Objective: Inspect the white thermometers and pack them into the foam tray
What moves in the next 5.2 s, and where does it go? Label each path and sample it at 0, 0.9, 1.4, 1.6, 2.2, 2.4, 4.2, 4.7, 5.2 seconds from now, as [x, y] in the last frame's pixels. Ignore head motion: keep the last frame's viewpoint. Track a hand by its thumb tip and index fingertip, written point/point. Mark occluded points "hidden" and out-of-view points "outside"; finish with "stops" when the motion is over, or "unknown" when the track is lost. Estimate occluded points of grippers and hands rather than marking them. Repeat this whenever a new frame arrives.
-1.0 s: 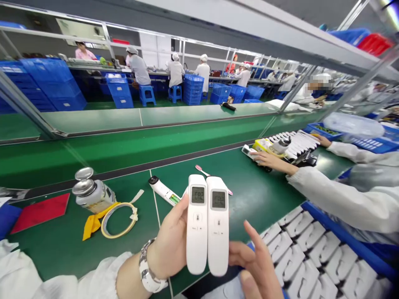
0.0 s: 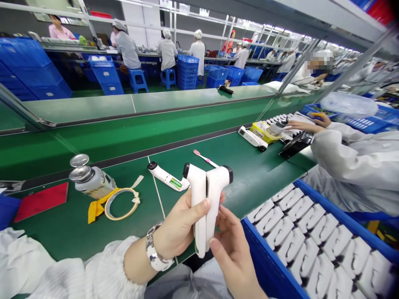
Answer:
white infrared thermometer: [198, 208] [199, 203] [191, 193] [198, 196] [194, 192] [195, 193] outside outside hidden
white infrared thermometer: [214, 203] [216, 203] [211, 194] [221, 196] [220, 197] [224, 196] hidden hidden hidden
left hand: [212, 199]/[218, 190] [202, 184]/[213, 185] [195, 177]/[202, 175] [209, 192]/[208, 182] [202, 186]/[201, 178] [191, 176]/[197, 168] unknown
right hand: [217, 235]/[221, 210] [215, 228]/[217, 204] [217, 209]/[214, 193] [224, 212]/[223, 195] [223, 213]/[222, 197] [234, 205]/[224, 194] outside outside [287, 205]/[287, 192]

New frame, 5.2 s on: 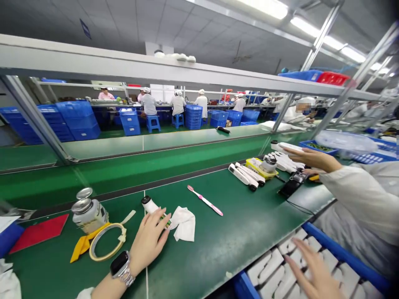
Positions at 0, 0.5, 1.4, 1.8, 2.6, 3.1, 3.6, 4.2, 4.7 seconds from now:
white infrared thermometer: [155, 211] [157, 213] [169, 261] [172, 250] [178, 269] [206, 246] [220, 266] [221, 270] [217, 266]
white wiping cloth: [183, 223] [183, 223] [180, 225] [178, 226] [199, 240] [213, 245] [230, 270] [229, 267] [226, 265]
left hand: [168, 228]/[173, 216] [145, 206]/[135, 198] [158, 240]/[155, 235] [166, 238]/[165, 232] [179, 247]/[176, 243] [202, 244]/[205, 242] [220, 265]/[219, 260] [217, 262]/[216, 258] [215, 259]/[214, 256]
right hand: [287, 258]/[287, 241] [156, 226]/[157, 207] unknown

